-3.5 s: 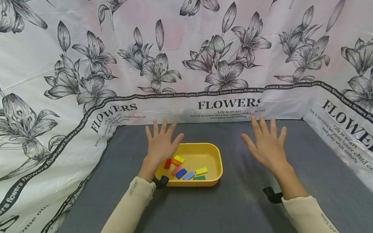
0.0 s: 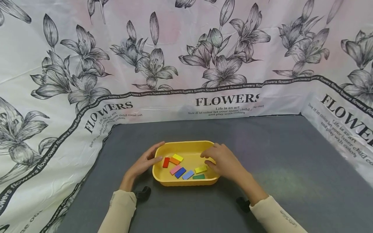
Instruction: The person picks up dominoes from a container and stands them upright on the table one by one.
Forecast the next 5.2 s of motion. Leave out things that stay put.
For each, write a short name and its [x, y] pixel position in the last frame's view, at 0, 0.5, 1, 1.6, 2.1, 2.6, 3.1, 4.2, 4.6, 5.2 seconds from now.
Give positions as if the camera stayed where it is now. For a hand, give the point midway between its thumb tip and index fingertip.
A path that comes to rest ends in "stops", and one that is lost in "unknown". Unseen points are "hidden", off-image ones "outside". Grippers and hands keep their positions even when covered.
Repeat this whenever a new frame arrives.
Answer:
yellow domino: [200, 170] [200, 170] [198, 169] [198, 169] [197, 159] [219, 139] [227, 151] [233, 154] stops
right hand: [206, 159] [202, 166] [200, 169] [199, 170] [198, 158] [221, 138] [229, 150] [235, 152] [235, 152] [229, 145]

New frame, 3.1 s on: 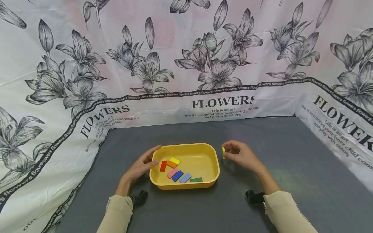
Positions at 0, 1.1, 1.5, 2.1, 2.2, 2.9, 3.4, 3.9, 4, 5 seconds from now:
right hand: [225, 151] [231, 154] [231, 153] [226, 146] [223, 146] [209, 152] [199, 169] [196, 177] stops

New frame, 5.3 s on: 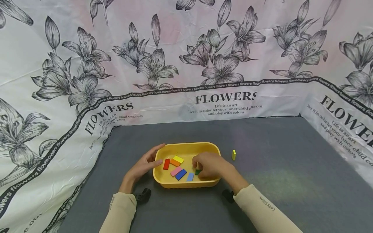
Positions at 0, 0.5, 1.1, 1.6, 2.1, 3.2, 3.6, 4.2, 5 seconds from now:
green domino: [198, 172] [198, 173] [198, 163] [214, 149] [236, 144] [239, 154] [239, 154] [240, 155] hidden
right hand: [200, 173] [200, 174] [199, 163] [214, 150] [236, 144] [242, 153] [242, 153] [242, 154] [221, 149]

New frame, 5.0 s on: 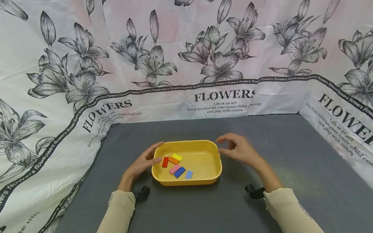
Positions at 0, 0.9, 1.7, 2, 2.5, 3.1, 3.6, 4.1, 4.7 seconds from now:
light blue domino: [189, 175] [189, 175] hidden hidden [189, 173] [190, 170] [193, 159] [213, 143] [242, 138]
right hand: [220, 147] [192, 167] [189, 179] [190, 178] [190, 174] [191, 171] [194, 159] [214, 144] [243, 138]

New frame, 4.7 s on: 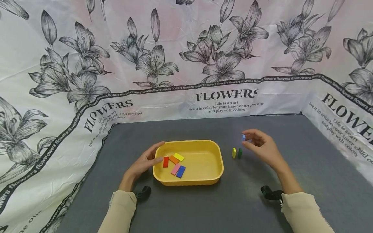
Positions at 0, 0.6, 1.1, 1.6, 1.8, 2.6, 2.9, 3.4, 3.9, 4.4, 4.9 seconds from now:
light blue domino: [244, 138] [249, 147] [246, 153] [246, 153] [246, 153] hidden hidden [246, 152] stops
right hand: [245, 138] [250, 146] [248, 152] [248, 152] [248, 152] [236, 145] [224, 147] [210, 153] [198, 159] [187, 169] [182, 173]

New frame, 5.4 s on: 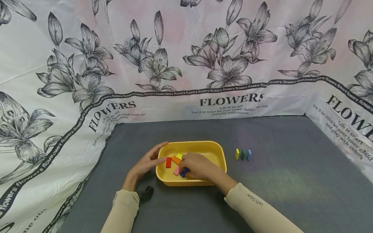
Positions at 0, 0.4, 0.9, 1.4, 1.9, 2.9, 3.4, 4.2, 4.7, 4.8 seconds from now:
dark blue domino: [184, 173] [184, 172] [185, 171] [190, 162] [200, 152] [238, 137] [247, 137] [260, 143] [257, 151] [256, 152]
right hand: [185, 173] [185, 174] [185, 173] [191, 162] [201, 152] [240, 135] [250, 135] [261, 140] [259, 149] [258, 149]

